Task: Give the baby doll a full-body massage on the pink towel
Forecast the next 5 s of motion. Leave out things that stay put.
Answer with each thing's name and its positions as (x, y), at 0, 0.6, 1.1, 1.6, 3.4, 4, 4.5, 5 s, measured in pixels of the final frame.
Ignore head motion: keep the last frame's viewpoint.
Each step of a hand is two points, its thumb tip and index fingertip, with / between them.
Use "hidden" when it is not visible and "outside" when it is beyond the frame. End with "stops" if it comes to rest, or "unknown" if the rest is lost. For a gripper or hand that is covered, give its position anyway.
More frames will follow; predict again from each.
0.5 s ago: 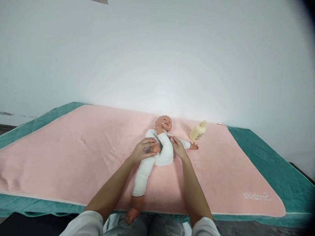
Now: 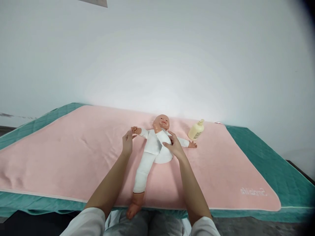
left hand: (131, 130)/(136, 129) (123, 131)/(125, 134) (130, 132)/(128, 135) (149, 142)/(148, 135) (129, 130)/(133, 133) (123, 131)/(125, 133) (126, 131)/(125, 137) (147, 138)/(142, 130)
right hand: (163, 143)/(168, 131) (172, 174)/(171, 168) (171, 178)/(166, 175) (170, 158)/(169, 147) (177, 168)/(175, 162) (175, 179)/(168, 175) (172, 182)/(166, 180) (178, 161)/(177, 150)

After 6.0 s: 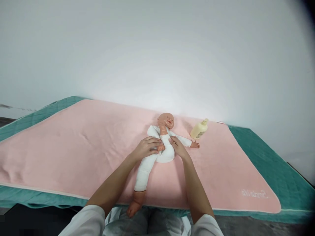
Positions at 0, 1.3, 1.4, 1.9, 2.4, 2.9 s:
left hand: (160, 153)/(163, 145) (126, 131)/(127, 131) (127, 131)/(127, 131) (131, 130)/(128, 127) (158, 147)/(162, 138) (159, 149)/(163, 145)
right hand: (169, 139)/(166, 138) (174, 182)/(164, 181) (174, 183)/(164, 181) (176, 184)/(168, 183) (175, 165)/(175, 154) (170, 137)/(167, 132)

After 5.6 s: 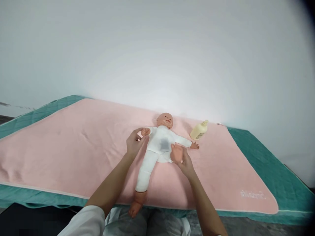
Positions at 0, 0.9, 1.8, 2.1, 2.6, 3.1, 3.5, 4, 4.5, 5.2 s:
left hand: (146, 135)/(142, 129) (159, 152)/(162, 147) (134, 127)/(135, 124) (124, 129)/(126, 130) (131, 132)/(127, 131) (139, 131)/(136, 123) (153, 143)/(158, 136) (158, 149)/(162, 142) (158, 151)/(162, 145) (150, 138)/(151, 134)
right hand: (173, 156)/(175, 145) (167, 137)/(165, 138) (174, 170)/(176, 161) (171, 179)/(169, 178) (172, 180)/(167, 179) (180, 155)/(177, 147) (173, 143)/(169, 140) (170, 139)/(167, 141) (170, 139)/(166, 139) (175, 174)/(176, 164)

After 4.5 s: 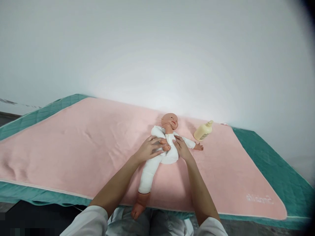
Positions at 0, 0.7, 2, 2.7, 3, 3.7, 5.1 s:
left hand: (162, 152)/(166, 146) (153, 139)/(155, 134) (159, 143)/(160, 137) (163, 154)/(166, 147) (164, 156)/(166, 149) (162, 152)/(164, 144) (130, 130)/(129, 130)
right hand: (173, 140)/(170, 140) (179, 177)/(180, 166) (178, 153)/(177, 143) (174, 144)/(172, 145) (172, 144)/(171, 145) (174, 145)/(171, 142) (177, 180)/(170, 175)

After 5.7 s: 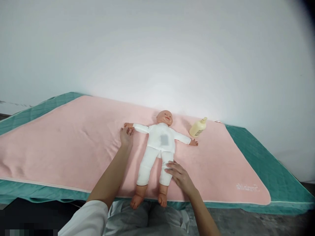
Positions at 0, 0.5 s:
left hand: (127, 126)/(126, 126) (114, 126)/(114, 125)

